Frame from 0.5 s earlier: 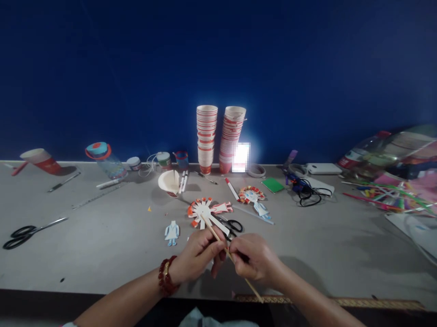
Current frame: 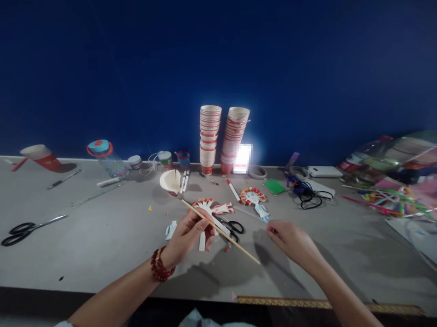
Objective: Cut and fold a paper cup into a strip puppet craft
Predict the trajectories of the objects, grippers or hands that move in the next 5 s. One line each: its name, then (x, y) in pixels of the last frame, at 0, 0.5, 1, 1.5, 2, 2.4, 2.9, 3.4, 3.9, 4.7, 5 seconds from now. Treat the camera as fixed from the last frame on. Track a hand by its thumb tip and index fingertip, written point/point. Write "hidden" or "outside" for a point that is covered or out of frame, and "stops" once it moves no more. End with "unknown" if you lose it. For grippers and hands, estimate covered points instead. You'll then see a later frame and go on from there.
wooden stick: (221, 233) (226, 219) (230, 231) (227, 224) (224, 224) (222, 218) (225, 212) (241, 204) (239, 204) (249, 218) (249, 218)
red and white paper cup cut into strips: (204, 209) (204, 209) (204, 209) (204, 209) (204, 209) (200, 214) (201, 213) (210, 207) (204, 210) (211, 202) (213, 200)
left hand: (208, 219)/(211, 225) (217, 215)/(219, 215) (211, 239)/(212, 246) (224, 242)/(225, 237) (203, 247)/(201, 256) (190, 215)/(192, 221) (195, 214)/(195, 221) (198, 212)/(197, 217) (206, 218)/(204, 222) (210, 215)/(210, 210) (210, 217)/(210, 209)
right hand: (269, 228)/(270, 234) (230, 221)/(223, 221) (227, 231)/(231, 229) (224, 232)/(227, 230) (222, 236)/(220, 224) (229, 229)/(219, 218) (228, 218)/(225, 219) (235, 211)/(234, 209) (243, 207)/(239, 206) (219, 227)/(213, 225) (217, 228)/(213, 227)

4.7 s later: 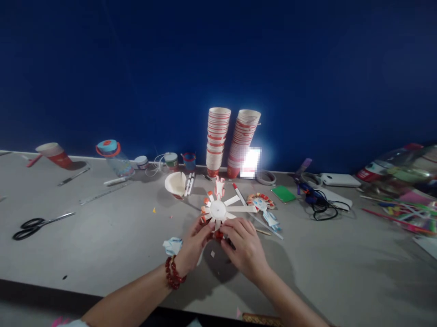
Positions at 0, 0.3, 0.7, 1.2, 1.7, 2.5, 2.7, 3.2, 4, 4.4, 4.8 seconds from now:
red and white paper cup cut into strips: (218, 211) (221, 210) (219, 209) (215, 209) (215, 209) (209, 210) (209, 209) (211, 210) (211, 212) stops
left hand: (216, 222)/(215, 217) (215, 225)/(215, 216) (219, 227)/(216, 216) (219, 231)/(216, 216) (219, 229)/(218, 220) (222, 231)/(221, 224) (222, 231)/(220, 226) (223, 232)/(222, 229) (223, 231)/(220, 231) stops

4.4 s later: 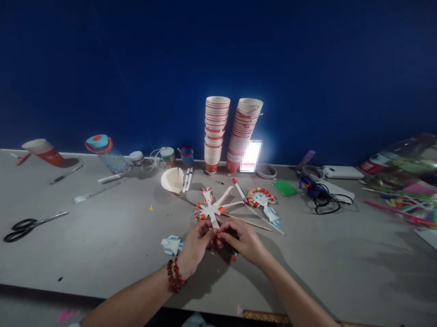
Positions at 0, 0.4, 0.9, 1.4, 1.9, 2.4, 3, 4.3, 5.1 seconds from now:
red and white paper cup cut into strips: (211, 210) (211, 212) (213, 214) (214, 214) (214, 215) (214, 212) (213, 213) (212, 218) (214, 219)
left hand: (220, 227)/(218, 230) (221, 228)/(218, 229) (221, 227)/(217, 232) (218, 224)/(218, 234) (217, 223)/(215, 234) (217, 223)/(216, 234) (219, 226)/(217, 235) (219, 227)/(217, 239) (221, 230)/(217, 242)

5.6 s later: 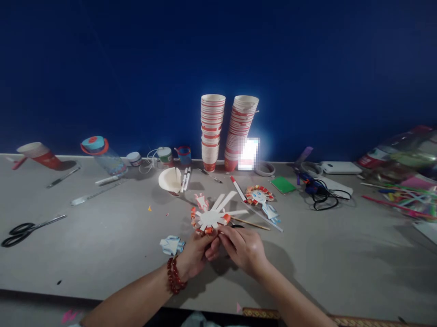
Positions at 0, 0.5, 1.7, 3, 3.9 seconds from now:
red and white paper cup cut into strips: (210, 219) (213, 216) (206, 212) (203, 213) (202, 213)
left hand: (218, 228)/(214, 241) (218, 232)/(220, 235) (214, 224)/(215, 231) (216, 225)/(219, 234) (217, 226)/(219, 236)
right hand: (224, 233)/(218, 229) (232, 228)/(223, 221) (216, 229)/(213, 228) (221, 233)/(221, 234) (217, 231)/(215, 232)

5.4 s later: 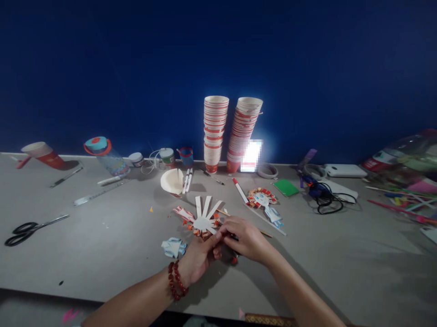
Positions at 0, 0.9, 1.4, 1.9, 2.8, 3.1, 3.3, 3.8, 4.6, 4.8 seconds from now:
red and white paper cup cut into strips: (202, 223) (204, 224) (207, 220) (209, 219) (206, 216) (210, 216) (210, 217) (212, 217) (215, 217) (216, 217)
left hand: (222, 232)/(222, 237) (220, 231)/(221, 238) (217, 227)/(220, 237) (220, 228)/(224, 243) (219, 228)/(219, 235) (218, 228)/(221, 238) (218, 227)/(220, 237) stops
right hand: (224, 236)/(220, 239) (221, 236)/(220, 238) (223, 237)/(221, 240) (223, 233)/(221, 237) (221, 231)/(218, 233) (221, 231)/(219, 234) (219, 230)/(219, 233) (219, 231)/(216, 233) stops

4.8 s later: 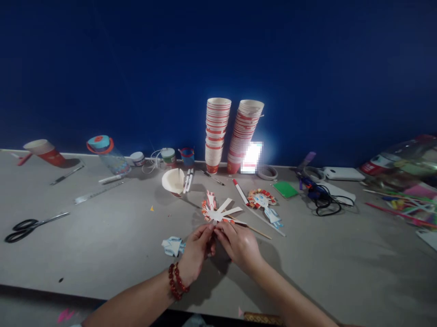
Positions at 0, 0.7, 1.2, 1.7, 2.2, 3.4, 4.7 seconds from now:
red and white paper cup cut into strips: (216, 216) (211, 218) (210, 218) (209, 218) (212, 219) (210, 211) (209, 206)
right hand: (218, 229)/(216, 231) (219, 230)/(215, 228) (220, 230)/(216, 230) (220, 233)/(217, 233) (233, 227)/(224, 217) (220, 236)/(215, 232) (221, 240)/(215, 240)

